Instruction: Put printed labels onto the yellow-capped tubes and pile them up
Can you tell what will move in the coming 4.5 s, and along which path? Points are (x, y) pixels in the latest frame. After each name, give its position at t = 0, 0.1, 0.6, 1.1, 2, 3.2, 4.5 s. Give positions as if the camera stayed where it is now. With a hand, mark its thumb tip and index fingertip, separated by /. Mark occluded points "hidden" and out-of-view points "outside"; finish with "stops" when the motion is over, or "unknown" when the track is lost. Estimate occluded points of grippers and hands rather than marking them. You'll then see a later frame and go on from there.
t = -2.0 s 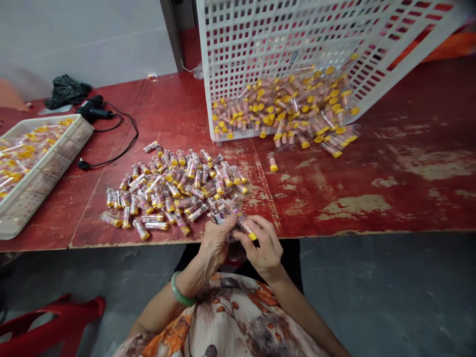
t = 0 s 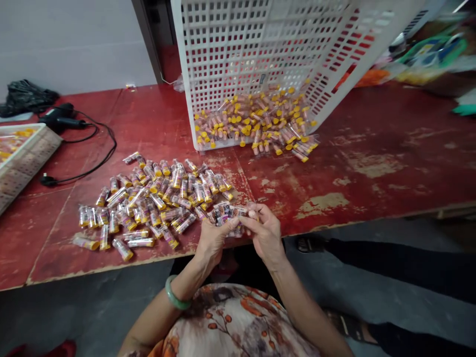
stack of printed labels: (228, 217) (227, 222) (213, 220) (217, 221) (240, 218) (252, 213) (223, 219)
yellow-capped tube: (253, 214) (254, 214) (248, 241) (247, 246) (265, 243) (292, 256) (231, 212)
left hand: (240, 217)/(235, 212) (239, 220)/(235, 213) (223, 212)/(221, 208) (226, 213)/(227, 209) (250, 208)/(245, 211) (270, 220)/(259, 212) (238, 225)/(236, 220)
right hand: (243, 218)/(252, 213) (240, 216)/(250, 213) (254, 242)/(251, 230) (247, 245)/(247, 231) (264, 238)/(264, 229) (271, 255)/(278, 236) (244, 233)/(241, 219)

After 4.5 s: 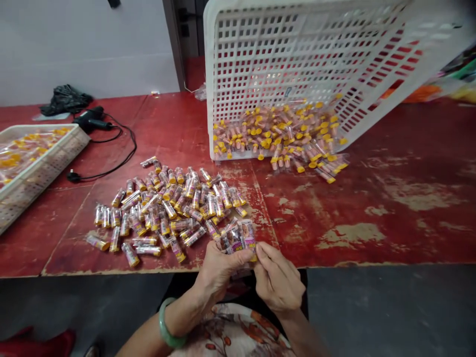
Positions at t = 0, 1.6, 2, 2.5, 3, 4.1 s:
stack of printed labels: (236, 241) hidden (223, 232) (232, 237) (231, 236) (226, 239)
yellow-capped tube: hidden (328, 167) (305, 223) (264, 236) (266, 233) (257, 264)
right hand: (258, 259)/(257, 246) (319, 173)/(323, 171) (312, 214)/(296, 212) (247, 236)/(255, 232) (251, 236)/(256, 229) (253, 267)/(253, 259)

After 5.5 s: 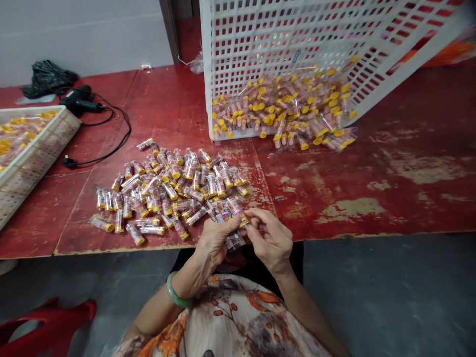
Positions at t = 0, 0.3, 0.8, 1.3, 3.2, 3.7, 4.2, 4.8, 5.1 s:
stack of printed labels: (227, 217) (221, 212) (150, 177) (185, 206) (239, 178) (236, 205) (250, 217) (247, 213) (252, 216)
yellow-capped tube: hidden hidden (285, 135) (280, 174) hidden hidden (284, 220) (288, 225) (291, 222)
left hand: (243, 215)/(238, 211) (238, 212)/(233, 207) (174, 179)/(166, 186) (184, 191)/(181, 195) (250, 169)/(247, 171) (241, 194)/(234, 194) (261, 214)/(252, 208) (257, 201)/(249, 199) (264, 202)/(256, 200)
right hand: (252, 224)/(246, 216) (246, 220)/(238, 216) (277, 144)/(275, 145) (278, 166)/(270, 167) unknown

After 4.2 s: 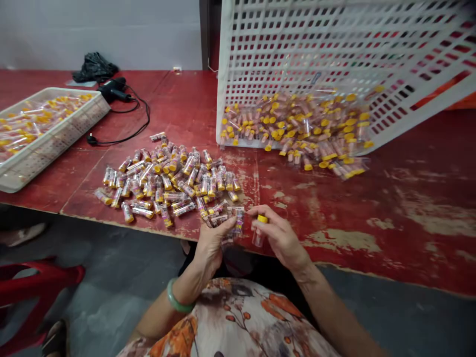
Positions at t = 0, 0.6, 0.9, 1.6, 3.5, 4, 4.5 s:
stack of printed labels: (229, 219) (227, 215) (230, 218) (237, 215) hidden (256, 213) (269, 209)
yellow-capped tube: hidden hidden hidden hidden hidden (343, 157) (370, 201)
left hand: (237, 218)/(234, 212) (238, 205)/(234, 203) (244, 207)/(239, 205) (248, 212)/(243, 214) unknown
right hand: (254, 224)/(250, 220) (264, 239)/(267, 230) (264, 239)/(271, 231) (253, 241)/(257, 231) (318, 160)/(326, 154) (329, 157)/(337, 154) (377, 192)/(360, 194)

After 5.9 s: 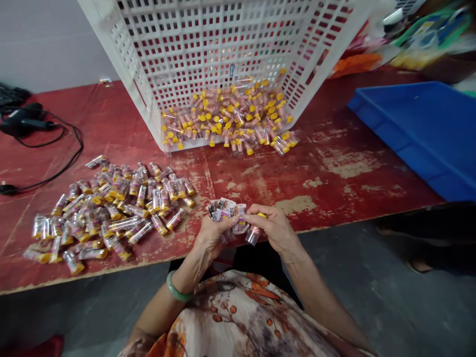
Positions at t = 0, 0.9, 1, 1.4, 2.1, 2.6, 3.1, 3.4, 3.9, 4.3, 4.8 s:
stack of printed labels: (228, 214) (209, 219) (210, 219) (209, 219) (203, 222) (190, 221) (79, 196) (162, 216) (192, 220) (182, 216) (186, 222)
yellow-capped tube: (256, 229) (246, 233) (244, 232) (232, 224) (215, 218) (199, 215) hidden hidden hidden hidden hidden
yellow-capped tube: hidden hidden hidden hidden hidden hidden (246, 148) (253, 169) (219, 199) (225, 221) (219, 233)
left hand: (240, 216)/(233, 210) (220, 211)/(214, 210) (221, 213)/(215, 212) (221, 214)/(219, 217) (217, 218)/(214, 217) (200, 214)/(198, 215) (98, 185)/(107, 193) (171, 204)/(171, 206) (202, 217)/(199, 212) (191, 211)/(186, 208) (193, 212)/(191, 212)
right hand: (245, 215)/(246, 219) (245, 235)/(243, 222) (242, 237)/(241, 224) (236, 236)/(231, 220) (229, 227)/(220, 221) (209, 225)/(201, 219) (241, 151)/(243, 148) (252, 166)/(241, 173) (203, 210)/(208, 208) (221, 226)/(213, 215) (219, 237)/(214, 227)

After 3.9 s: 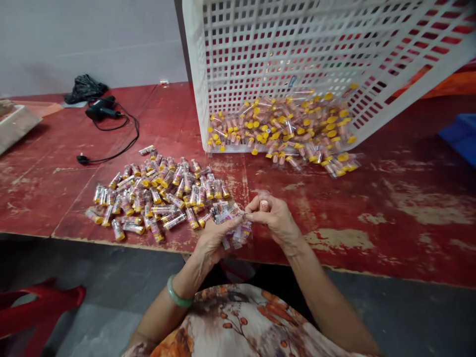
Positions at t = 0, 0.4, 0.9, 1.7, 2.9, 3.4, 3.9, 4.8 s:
stack of printed labels: (231, 220) (221, 214) (225, 220) (225, 221) (228, 220) (219, 213) (144, 176) (232, 218)
yellow-capped tube: (264, 206) (268, 230) (259, 240) (241, 225) (242, 218) (232, 209) hidden hidden
yellow-capped tube: hidden hidden hidden hidden hidden hidden (298, 156) (266, 225)
left hand: (244, 220)/(239, 214) (232, 211)/(225, 207) (235, 212)/(230, 212) (235, 215)/(231, 214) (245, 223)/(235, 215) (235, 213)/(227, 211) (155, 172)/(157, 178) (237, 216)/(238, 219)
right hand: (245, 213)/(250, 213) (263, 234)/(254, 221) (256, 244)/(255, 233) (250, 236)/(244, 223) (253, 231)/(247, 229) (249, 226)/(243, 219) (289, 163)/(288, 156) (252, 214)/(250, 216)

